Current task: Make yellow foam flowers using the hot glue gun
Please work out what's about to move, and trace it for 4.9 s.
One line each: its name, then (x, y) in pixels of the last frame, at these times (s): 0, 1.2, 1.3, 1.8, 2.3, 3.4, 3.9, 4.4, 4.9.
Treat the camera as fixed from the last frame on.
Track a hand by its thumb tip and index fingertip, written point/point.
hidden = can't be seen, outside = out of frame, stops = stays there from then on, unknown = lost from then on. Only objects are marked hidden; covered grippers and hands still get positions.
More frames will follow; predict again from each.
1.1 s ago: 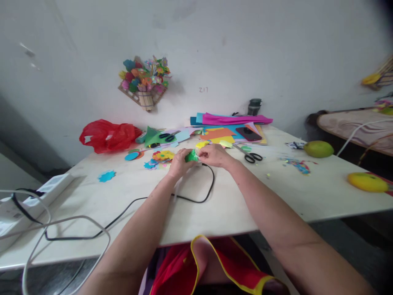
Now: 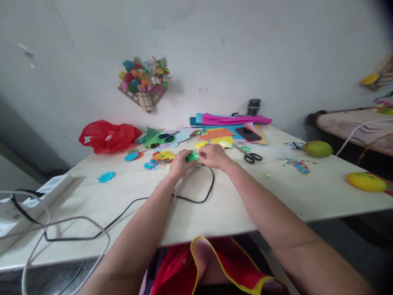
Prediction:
small bag of green beads: (192, 156) (191, 155) (191, 155) (191, 153) (192, 152) (234, 158) stops
left hand: (196, 161)/(194, 153) (195, 161)/(193, 153) (194, 160)/(192, 152) (196, 159)/(191, 148) (197, 158)/(191, 149) (210, 147)/(208, 141) (192, 148)/(189, 146) (195, 153)/(195, 151) (198, 157)/(199, 156)
right hand: (201, 157)/(199, 156) (210, 153)/(209, 154) (210, 150)/(210, 151) (202, 150)/(207, 152) (204, 142)/(207, 149) (221, 133)/(220, 140) (215, 141)/(213, 140) (209, 143)/(210, 145) (203, 149)/(205, 151)

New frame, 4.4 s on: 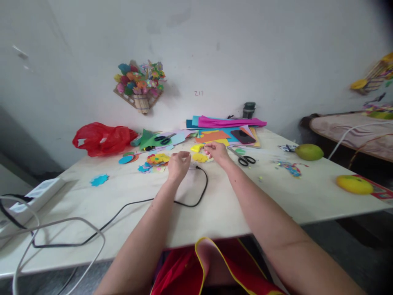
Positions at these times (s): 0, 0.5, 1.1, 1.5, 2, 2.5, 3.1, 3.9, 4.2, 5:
left hand: (189, 156)/(190, 154) (192, 160)/(193, 159) (188, 161)/(188, 161) (183, 159)/(183, 159) (180, 159)/(180, 159) (178, 158)/(178, 158) (178, 158)/(177, 158) (180, 158)/(179, 158) stops
right hand: (203, 146)/(205, 148) (197, 152)/(199, 154) (197, 152)/(196, 156) (196, 153)/(198, 157) (196, 153)/(200, 153) (198, 153)/(198, 152) (197, 151)/(198, 154) (204, 148)/(207, 152) (210, 147)/(213, 154) (212, 154)/(207, 154)

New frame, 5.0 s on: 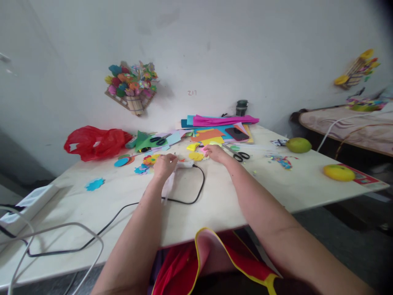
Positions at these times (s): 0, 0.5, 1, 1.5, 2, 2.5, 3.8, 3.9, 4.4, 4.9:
yellow foam flower: (196, 156) (196, 156) (196, 156) (196, 156) (196, 156) (196, 156) (182, 150) (176, 155) (171, 153) (173, 149)
left hand: (177, 158)/(176, 159) (176, 158)/(176, 159) (177, 158)/(176, 159) (176, 158)/(176, 159) (176, 159)/(176, 158) (176, 159)/(176, 159) (174, 148)/(179, 155) (173, 148)/(178, 155) (171, 152)/(171, 150) (172, 151)/(173, 150)
right hand: (207, 152)/(203, 153) (205, 161)/(203, 161) (206, 160)/(204, 162) (204, 153)/(205, 154) (200, 150)/(198, 149) unknown

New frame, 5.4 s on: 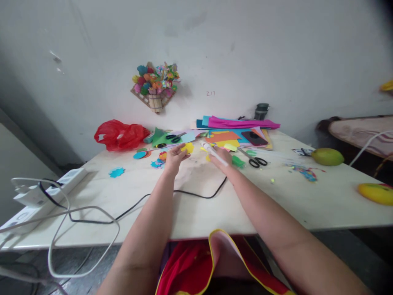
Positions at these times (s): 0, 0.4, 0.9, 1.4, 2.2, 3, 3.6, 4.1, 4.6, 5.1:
white hot glue gun: (207, 147) (213, 140) (212, 144) (210, 146) (211, 146) (209, 147) (210, 146) (211, 144) (214, 142) (198, 158)
left hand: (188, 149)/(185, 144) (189, 152)/(187, 150) (190, 154)/(188, 154) (192, 154)/(190, 154) (192, 155)/(190, 154) (191, 154)/(189, 154) (191, 154)/(190, 154) (190, 154)/(190, 153) (186, 150)/(186, 149) (177, 147)/(179, 147)
right hand: (210, 155)/(211, 153) (208, 151)/(212, 153) (208, 152)/(212, 157) (207, 153)/(212, 157) (207, 154)/(212, 156) (206, 155)/(212, 157) (206, 155)/(213, 157) (207, 153)/(215, 156) (209, 149)/(213, 151) (205, 163)/(200, 154)

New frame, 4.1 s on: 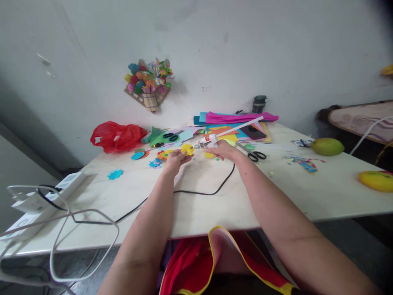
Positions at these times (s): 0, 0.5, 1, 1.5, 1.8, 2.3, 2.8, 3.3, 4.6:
white hot glue gun: (208, 141) (210, 138) (196, 155) (208, 136) (204, 138) (202, 141) (201, 143) (201, 142) (200, 147)
yellow foam flower: (187, 149) (183, 146) (177, 142) (181, 144) (183, 146) (183, 146) (183, 147) (183, 146) (176, 141)
left hand: (187, 152)/(187, 151) (183, 148)/(183, 147) (173, 146)/(175, 145) (180, 147)/(181, 145) (182, 149)/(182, 147) (182, 149)/(182, 148) (181, 149)/(182, 149) (182, 149)/(182, 149) (176, 147)/(175, 143)
right hand: (204, 150)/(213, 153) (206, 145)/(211, 148) (203, 160)/(198, 151) (205, 143)/(208, 145) (201, 147)/(206, 151) (200, 148)/(205, 153) (198, 150)/(204, 154) (198, 150)/(203, 153) (204, 153)/(205, 147)

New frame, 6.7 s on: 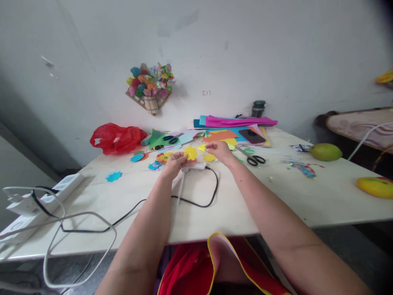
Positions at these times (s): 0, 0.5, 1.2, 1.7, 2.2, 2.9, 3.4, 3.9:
yellow foam flower: (190, 152) (193, 155) (194, 156) (194, 156) (197, 157) stops
right hand: (206, 150)/(205, 148) (198, 154)/(196, 152) (196, 154)/(195, 154) (196, 153)/(195, 154) (198, 151)/(202, 155) (197, 152)/(202, 156) (196, 156)/(206, 157) (196, 154)/(205, 157)

